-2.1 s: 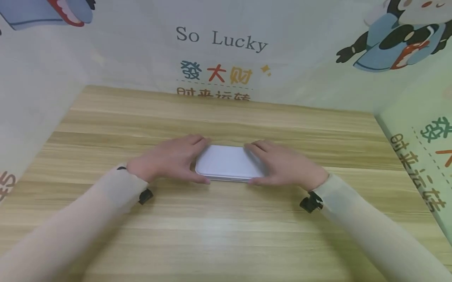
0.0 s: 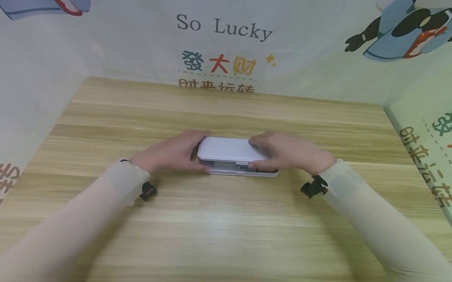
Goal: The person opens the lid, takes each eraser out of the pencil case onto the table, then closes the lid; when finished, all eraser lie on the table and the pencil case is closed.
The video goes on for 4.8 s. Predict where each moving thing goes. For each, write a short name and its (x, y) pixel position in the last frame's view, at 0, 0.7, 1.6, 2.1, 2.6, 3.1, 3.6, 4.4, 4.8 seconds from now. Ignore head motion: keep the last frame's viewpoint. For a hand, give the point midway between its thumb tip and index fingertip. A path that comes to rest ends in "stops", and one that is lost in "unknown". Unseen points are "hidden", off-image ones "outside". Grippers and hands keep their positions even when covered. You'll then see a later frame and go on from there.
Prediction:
white pencil case lid: (237, 149) (239, 128) (240, 122) stops
right hand: (243, 153) (259, 125) (264, 115) (262, 125) (261, 127) (253, 132) (235, 162) stops

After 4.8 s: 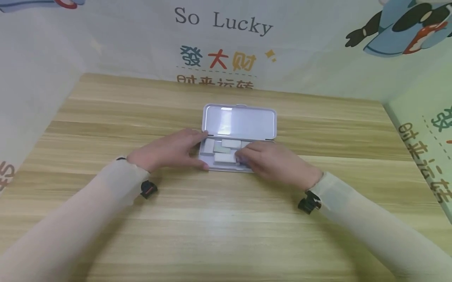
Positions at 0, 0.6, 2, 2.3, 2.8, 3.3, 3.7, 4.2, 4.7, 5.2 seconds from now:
lilac-pink eraser: (241, 159) (242, 155) (255, 149) (278, 133) (295, 124) stops
right hand: (233, 159) (234, 153) (247, 152) (266, 139) (284, 128) (284, 127) (284, 127) (287, 124) (258, 130) (224, 157)

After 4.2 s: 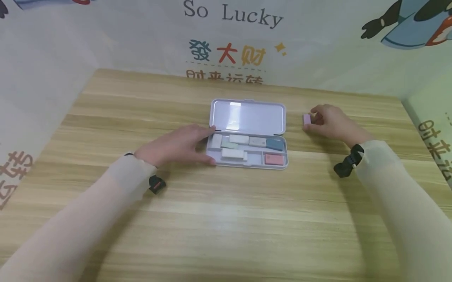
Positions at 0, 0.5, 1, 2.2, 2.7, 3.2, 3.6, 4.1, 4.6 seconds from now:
white eraser: (232, 154) (232, 154) (232, 154) (231, 156) (233, 155) (238, 149) (255, 140) (294, 119) (324, 118)
right hand: (296, 121) (266, 126) (231, 153) (225, 153) (227, 153) (232, 149) (249, 142) (284, 124) (312, 122)

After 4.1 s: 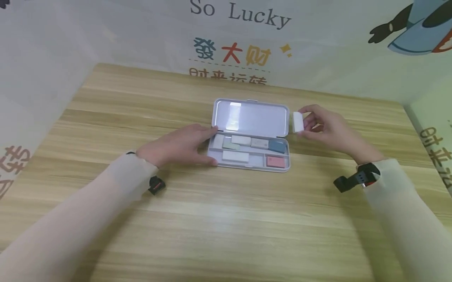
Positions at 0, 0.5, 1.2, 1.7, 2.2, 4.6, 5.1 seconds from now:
white eraser: (298, 121) (328, 121) (325, 126) stops
right hand: (288, 126) (315, 125) (313, 129) (317, 124) (278, 139) (265, 149) (269, 150)

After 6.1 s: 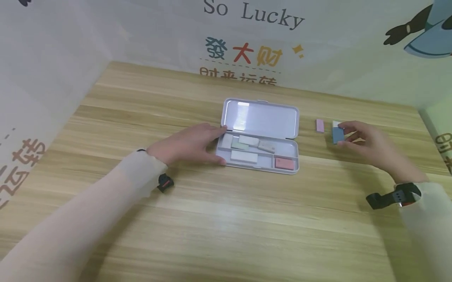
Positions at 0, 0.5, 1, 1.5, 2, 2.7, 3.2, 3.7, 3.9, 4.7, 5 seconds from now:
blue eraser: (338, 136) (359, 132) stops
right hand: (324, 135) (343, 133) (341, 131) (342, 131) (335, 127) (275, 143) (260, 150) (260, 152) (261, 148) stops

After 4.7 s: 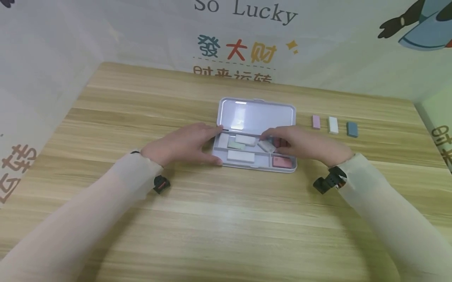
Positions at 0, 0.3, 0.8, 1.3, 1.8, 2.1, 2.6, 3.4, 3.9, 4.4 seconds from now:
light grey eraser: (266, 146) (267, 146) (270, 142) (310, 129) (355, 123) (368, 128) (367, 133) stops
right hand: (259, 146) (260, 145) (263, 142) (300, 130) (342, 125) (356, 129) (356, 134) (356, 130) (308, 142) (274, 163)

